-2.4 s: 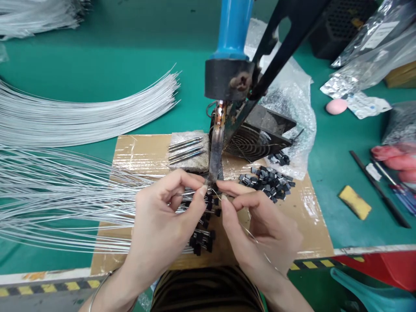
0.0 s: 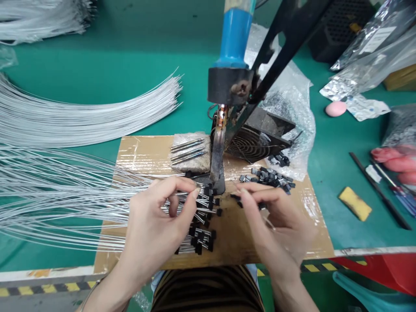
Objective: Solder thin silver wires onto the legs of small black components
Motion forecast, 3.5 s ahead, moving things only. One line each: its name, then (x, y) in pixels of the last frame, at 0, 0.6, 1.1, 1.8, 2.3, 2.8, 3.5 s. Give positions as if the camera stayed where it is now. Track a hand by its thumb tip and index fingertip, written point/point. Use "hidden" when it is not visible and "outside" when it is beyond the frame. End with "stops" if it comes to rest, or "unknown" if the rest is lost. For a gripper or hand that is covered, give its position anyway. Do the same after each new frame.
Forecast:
thin solder wire: (266, 221) (324, 231) (305, 234) (279, 237) (253, 247) (246, 246) (249, 215)
thin silver wire: hidden hidden (71, 123) (64, 211) (119, 219) (125, 220) (135, 211)
small black component: hidden (291, 197) hidden hidden (214, 219) (210, 219) (220, 214)
left hand: (193, 192)/(197, 199) (131, 124)/(133, 124) (127, 116)/(127, 119) (137, 210)/(128, 223) (155, 217)/(150, 234) unknown
right hand: (243, 196)/(247, 204) (304, 197)/(303, 205) unknown

